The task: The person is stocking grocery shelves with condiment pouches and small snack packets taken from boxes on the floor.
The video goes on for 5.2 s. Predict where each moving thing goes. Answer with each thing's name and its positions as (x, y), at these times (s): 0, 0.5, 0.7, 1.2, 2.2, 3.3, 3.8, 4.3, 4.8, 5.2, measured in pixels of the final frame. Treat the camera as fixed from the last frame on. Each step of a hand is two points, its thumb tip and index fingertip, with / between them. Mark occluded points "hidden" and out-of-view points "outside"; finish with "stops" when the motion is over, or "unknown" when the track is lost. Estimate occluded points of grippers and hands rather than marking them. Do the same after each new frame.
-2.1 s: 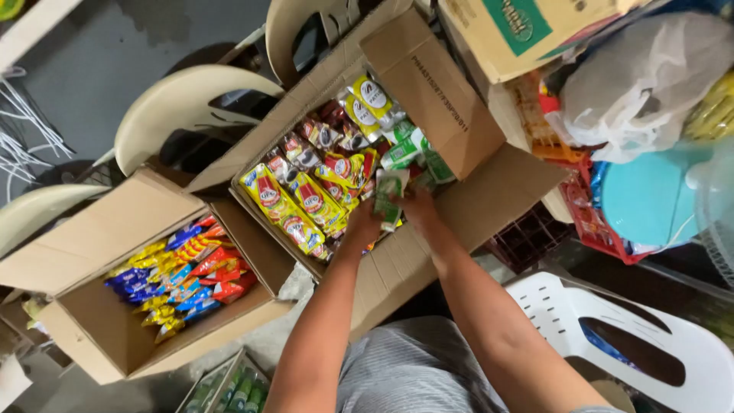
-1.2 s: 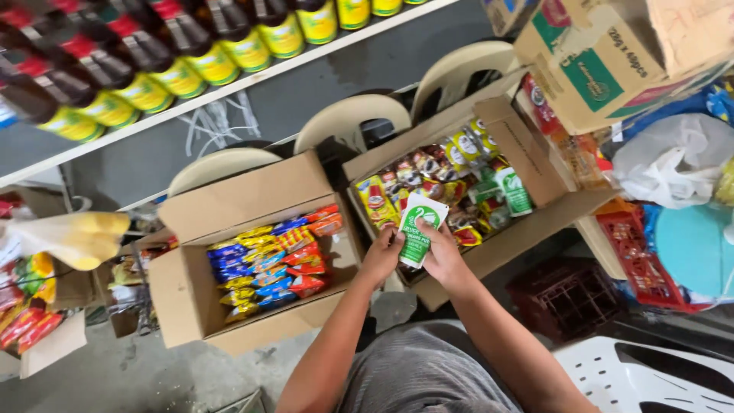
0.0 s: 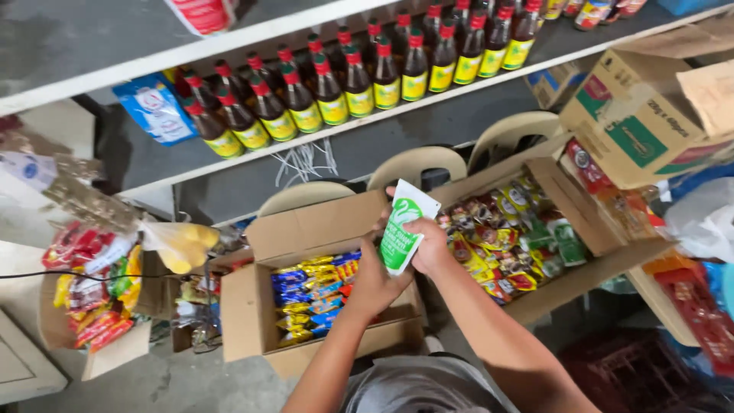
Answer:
green and white Silver Swan vinegar pouch: (405, 227) (161, 115) (68, 49) outside outside outside outside outside outside outside
left hand: (411, 268)/(380, 230) (212, 153)/(204, 130) (126, 82)/(113, 60) outside outside outside outside outside outside outside
right hand: (411, 230)/(388, 193) (212, 148)/(210, 89) (131, 77)/(130, 20) outside outside outside outside outside outside outside

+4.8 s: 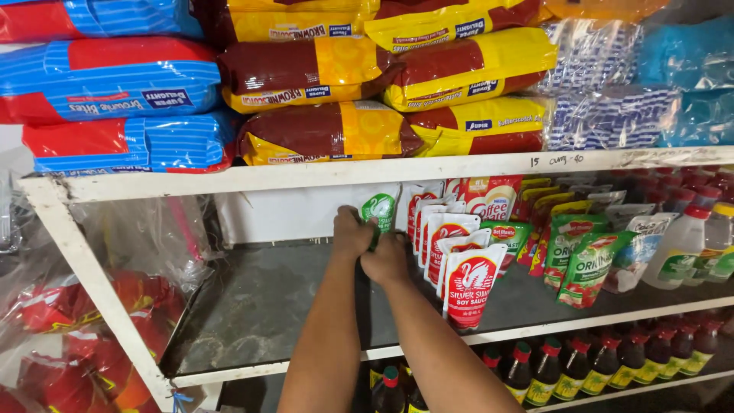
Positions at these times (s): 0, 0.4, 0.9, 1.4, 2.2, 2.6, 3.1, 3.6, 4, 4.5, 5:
left hand: (375, 219)/(355, 214) (372, 232)/(367, 221) (372, 231)/(369, 223) (375, 234)/(369, 228) (428, 374)/(408, 375) outside outside outside outside outside outside
right hand: (364, 245)/(377, 230) (372, 256)/(385, 225) (373, 254)/(382, 230) (372, 254)/(388, 217) (367, 359)/(366, 316) outside outside outside outside outside outside

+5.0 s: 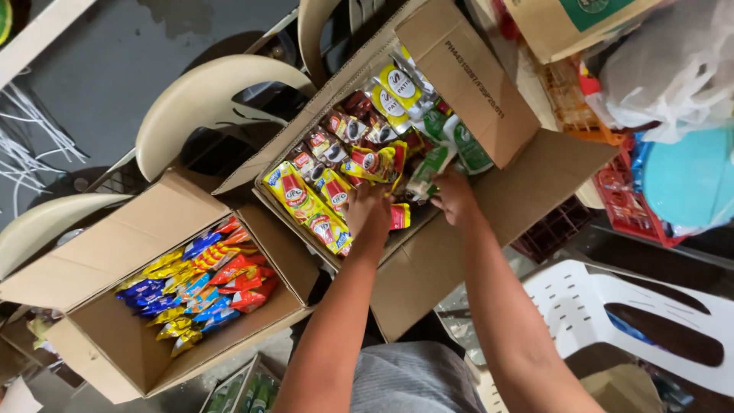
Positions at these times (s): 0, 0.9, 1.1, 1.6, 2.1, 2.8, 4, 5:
red and yellow Datu Puti pouch: (395, 216) (386, 234) (374, 242) (344, 281) outside outside hidden hidden
red and yellow Datu Puti pouch: hidden (372, 212) (365, 214) (379, 230) (178, 251) outside hidden hidden
left hand: (393, 203)/(377, 188) (370, 228)/(338, 223) (366, 232)/(349, 229) (329, 282)/(333, 266) outside unknown
right hand: (435, 175)/(435, 173) (398, 202)/(405, 176) (376, 219)/(377, 182) (381, 260)/(374, 237) (176, 277)/(166, 248) outside unknown

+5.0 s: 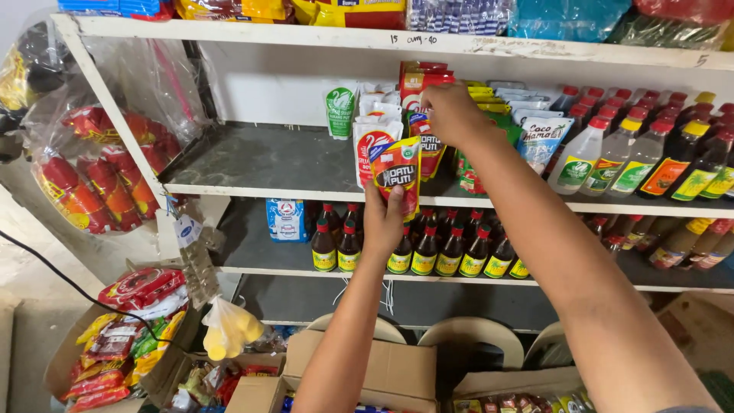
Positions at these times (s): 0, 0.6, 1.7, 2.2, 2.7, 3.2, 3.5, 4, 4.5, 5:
red and yellow Datu Puti pouch: (397, 177) (425, 138) (429, 150) (425, 162) stops
red and yellow Datu Puti pouch: (427, 146) (416, 126) stops
cardboard box of condiment pouches: (522, 399) (522, 399) (522, 399) (522, 399) (522, 399) outside outside outside stops
left hand: (396, 186)/(388, 177) (431, 184)/(403, 153) (435, 190)/(419, 168) (466, 348)/(460, 322) outside outside outside outside outside outside
right hand: (430, 115)/(425, 106) (427, 124)/(423, 112) (432, 139)/(431, 121) (453, 345)/(458, 328) outside outside outside outside outside outside

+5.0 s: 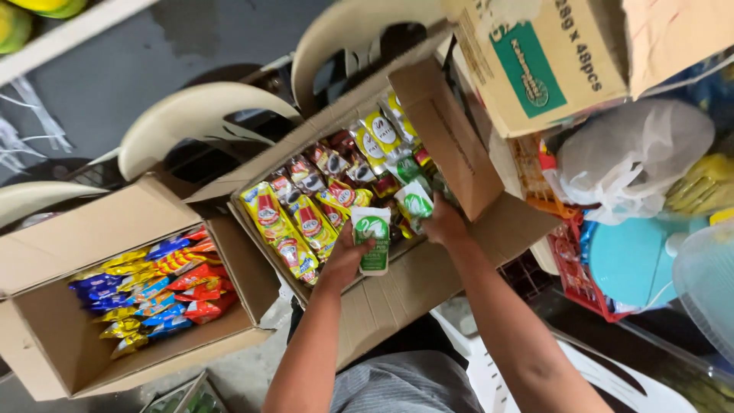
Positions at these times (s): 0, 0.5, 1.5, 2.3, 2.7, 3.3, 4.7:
green and white Silver Swan vinegar pouch: (372, 240) (315, 279) outside hidden hidden hidden hidden
green and white Silver Swan vinegar pouch: (416, 205) (355, 267) outside outside hidden hidden hidden
cardboard box of condiment pouches: (356, 195) (316, 212) stops
left hand: (375, 240)/(367, 213) (326, 285)/(309, 248) outside outside unknown
right hand: (418, 218)/(432, 185) (345, 263)/(339, 255) outside/(3, 395) outside unknown

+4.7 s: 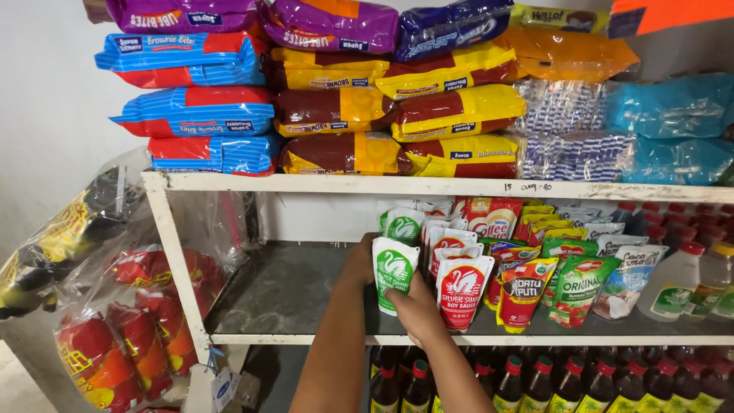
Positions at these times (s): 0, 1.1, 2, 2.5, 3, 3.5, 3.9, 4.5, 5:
green and white Silver Swan vinegar pouch: (393, 274) (400, 282) (395, 318) stops
green and white Silver Swan vinegar pouch: (403, 227) (374, 240) (366, 336) (399, 349) (396, 337) (422, 330) (424, 318) (420, 310) (423, 324)
left hand: (392, 257)/(379, 237) (358, 264)/(361, 257) (356, 346)/(366, 335) (375, 405)/(366, 398) (343, 380)/(339, 371) (402, 402)/(388, 392) (425, 407)/(401, 383) (394, 375)/(398, 377) (399, 382)/(396, 362)
right hand: (387, 290)/(393, 262) (392, 285)/(405, 262) (396, 324)/(385, 299) (407, 304)/(395, 276) (421, 304)/(391, 275) (451, 304)/(418, 280) (456, 285)/(412, 271) (442, 273)/(405, 264) (432, 276)/(400, 273)

